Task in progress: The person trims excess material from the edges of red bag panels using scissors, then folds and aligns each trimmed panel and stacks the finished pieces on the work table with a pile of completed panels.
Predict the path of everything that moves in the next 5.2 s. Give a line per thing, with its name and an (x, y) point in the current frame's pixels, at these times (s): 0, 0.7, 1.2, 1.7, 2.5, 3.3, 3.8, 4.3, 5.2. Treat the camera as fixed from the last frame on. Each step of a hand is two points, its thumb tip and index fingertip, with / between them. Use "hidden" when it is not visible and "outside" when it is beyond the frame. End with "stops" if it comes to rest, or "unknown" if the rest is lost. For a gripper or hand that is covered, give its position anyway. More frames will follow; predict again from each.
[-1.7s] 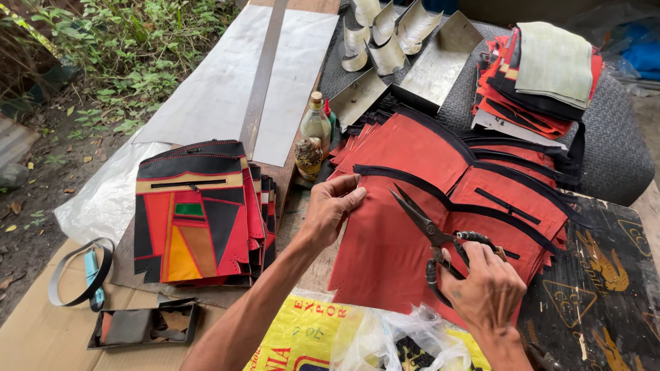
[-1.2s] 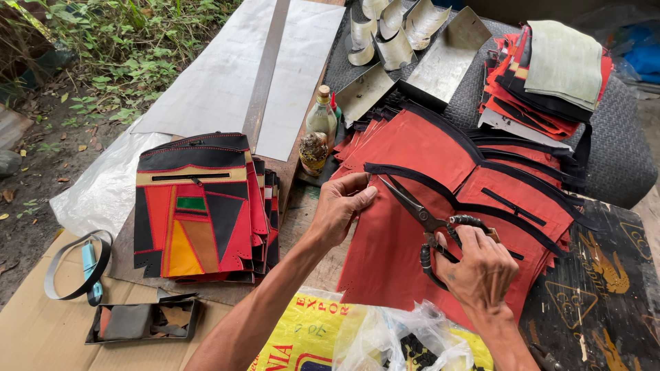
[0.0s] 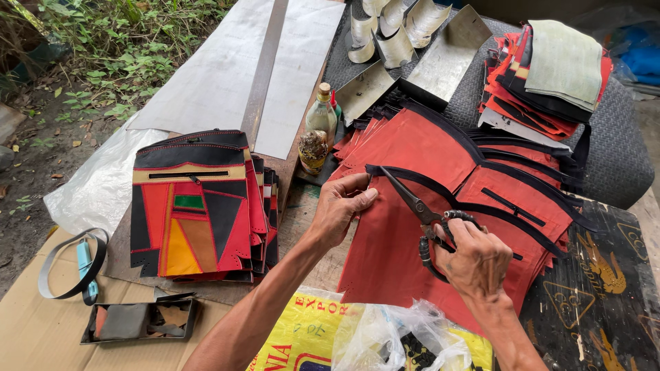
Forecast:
large metal scissors: (430, 218) (501, 325) (542, 355) (550, 359) (533, 341) (537, 344) (544, 345) (546, 336) (547, 327)
red and black patchwork bag panel with zipper edge: (443, 245) (456, 255) (464, 263) (463, 262) (465, 262) (467, 262) (466, 263) (414, 250) (413, 263)
left hand: (374, 194)/(374, 178) (402, 256)/(411, 252) (439, 282)/(439, 275) (441, 284)/(442, 278) (447, 291)/(447, 283) (449, 293)/(449, 283) (448, 297)/(447, 287) (397, 215)/(398, 198) (504, 223)/(494, 230)
right hand: (438, 229)/(452, 232) (481, 339)/(508, 341) outside outside (551, 361)/(577, 367) (562, 368)/outside (560, 368)/outside (527, 348)/(544, 353) (520, 341)/(562, 354)

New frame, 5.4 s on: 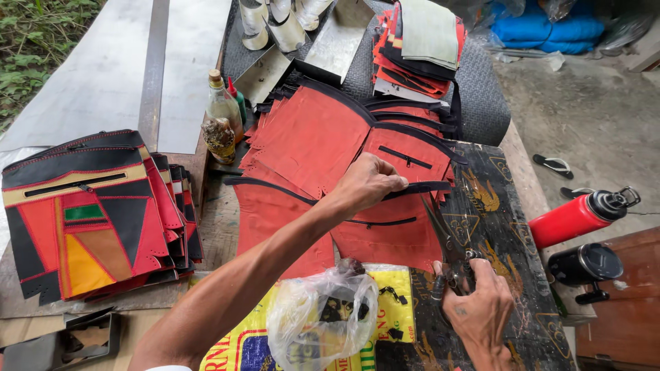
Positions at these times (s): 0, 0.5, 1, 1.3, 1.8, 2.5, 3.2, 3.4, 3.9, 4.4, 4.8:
large metal scissors: (452, 250) (460, 251) (464, 248) (492, 274) (453, 302) (482, 282) (485, 284) (486, 292) (480, 283) (480, 281) (480, 278)
red and black patchwork bag panel with zipper edge: (335, 229) (338, 232) (337, 232) (316, 220) (321, 220) (327, 217) (326, 224) stops
left hand: (404, 182)/(396, 192) (409, 189)/(404, 194) (414, 188)/(408, 193) (378, 211)/(380, 209) (374, 234)/(375, 227) (388, 165)/(375, 136) (400, 217)/(388, 208) (401, 222)/(389, 211) (405, 232)/(392, 219) stops
right hand: (436, 268)/(466, 271) (449, 264)/(476, 271) (456, 266)/(484, 270) (467, 269)/(476, 282) (438, 314)/(456, 314) (465, 295)/(490, 300) (473, 301)/(502, 301) (476, 309)/(504, 303) (477, 298)/(503, 295) (479, 297)/(504, 290) (485, 298)/(507, 292)

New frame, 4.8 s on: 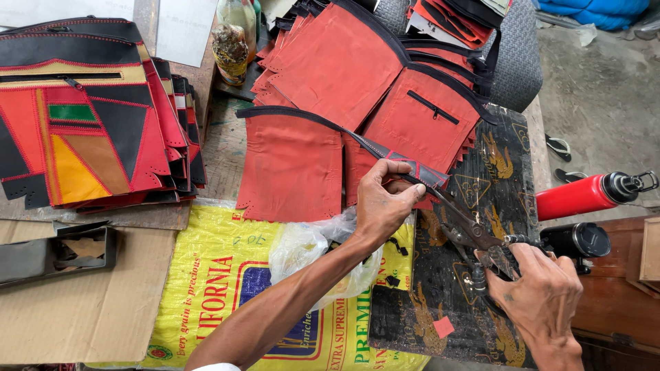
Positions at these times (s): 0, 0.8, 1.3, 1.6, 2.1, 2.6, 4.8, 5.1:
large metal scissors: (485, 240) (485, 240) (510, 245) (475, 220) (443, 208) (461, 291) (418, 289) (405, 321)
red and black patchwork bag panel with zipper edge: (340, 165) (339, 166) (340, 165) (342, 164) (345, 162) (340, 173) hidden (321, 138)
left hand: (422, 187)/(410, 172) (421, 188)/(410, 173) (419, 190)/(409, 174) (424, 190)/(411, 174) (423, 196)/(418, 182) (425, 211)/(429, 200) unknown
right hand: (486, 259)/(510, 257) (495, 260)/(519, 257) (495, 248)/(517, 250) (466, 211)/(460, 214) (439, 213)/(446, 211) (432, 287)/(424, 296) (427, 274)/(439, 261) (338, 250)/(336, 239)

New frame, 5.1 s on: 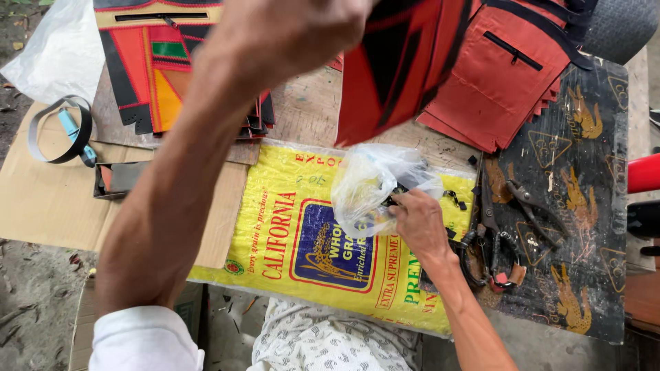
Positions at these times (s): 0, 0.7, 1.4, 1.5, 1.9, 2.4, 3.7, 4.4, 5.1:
red and black patchwork bag panel with zipper edge: (397, 67) (359, 126) (350, 180) (349, 185) (346, 181) (348, 186) (348, 188) (340, 188) (321, 138)
small black zipper slider: hidden hidden hidden hidden hidden (449, 165) (410, 166) (393, 155) (251, 22)
left hand: (360, 6)/(332, 22) (302, 83)/(309, 49) (376, 166)/(368, 161) (384, 178)/(385, 167) (388, 164)/(401, 158) (397, 189)/(390, 184) (395, 178)/(385, 179) (381, 171)/(382, 169) (229, 23)/(239, 25)
right hand: (393, 205)/(391, 194) (421, 188)/(427, 190) (435, 186)/(437, 174) (434, 188)/(434, 176) (407, 235)/(392, 229) (454, 175)/(451, 164) (418, 175)/(414, 166) (401, 165)/(397, 155) (427, 176)/(414, 165)

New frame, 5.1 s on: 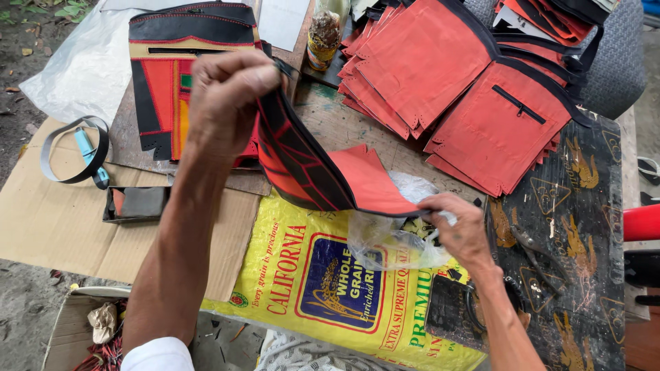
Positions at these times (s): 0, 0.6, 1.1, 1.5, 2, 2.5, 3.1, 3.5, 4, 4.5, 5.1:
red and black patchwork bag panel with zipper edge: (335, 175) (375, 210) (372, 217) (370, 222) (366, 264) (365, 270) (367, 269) (367, 270) (369, 269) (376, 271) (380, 268)
small black zipper slider: (285, 70) (391, 134) (390, 141) (380, 149) (379, 201) (383, 211) (389, 215) (385, 222) (383, 222) (388, 220) (395, 217)
left hand: (264, 70)/(273, 72) (376, 138)/(381, 139) (378, 147)/(381, 152) (379, 158)/(368, 168) (371, 211)/(357, 211) (372, 220)/(360, 218) (378, 222)/(381, 217) (376, 227)/(384, 214) (375, 226)/(383, 217) (380, 223)/(385, 217) (387, 215)/(386, 217)
right hand: (432, 215)/(420, 204) (415, 154)/(409, 148) (412, 160)/(409, 150) (406, 164)/(401, 150) (394, 226)/(397, 182) (392, 232)/(393, 186) (396, 226)/(400, 207) (398, 226)/(393, 209) (399, 227)/(393, 210) (401, 229)/(396, 213) (405, 218)/(404, 208)

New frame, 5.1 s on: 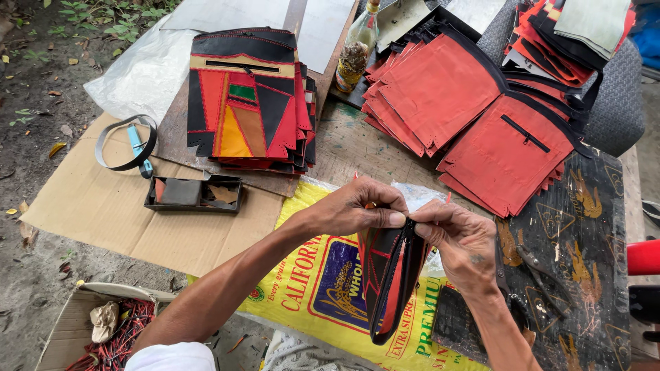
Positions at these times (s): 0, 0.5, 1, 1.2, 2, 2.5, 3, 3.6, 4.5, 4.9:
red and black patchwork bag panel with zipper edge: (392, 273) (395, 272) (396, 271) (394, 266) (405, 265) (403, 239) (394, 190) (390, 186) (376, 183) (403, 165)
small black zipper slider: (408, 227) (413, 221) (414, 217) (418, 212) (441, 209) (429, 217) (422, 210) (397, 218) hidden hidden
left hand: (401, 222)/(400, 226) (405, 220)/(408, 220) (405, 215)/(408, 217) (407, 209)/(410, 211) (433, 203)/(435, 206) (420, 168)/(418, 178) (423, 109)/(412, 130) (408, 105)/(410, 118) (389, 133)/(393, 144) (427, 168)/(422, 167)
right hand: (418, 228)/(417, 219) (423, 223)/(427, 218) (425, 217)/(428, 210) (433, 225)/(444, 207) (446, 222)/(451, 204) (440, 211)/(442, 215) (432, 202)/(435, 205) (408, 215)/(405, 216) (420, 186)/(435, 164) (426, 189)/(450, 157)

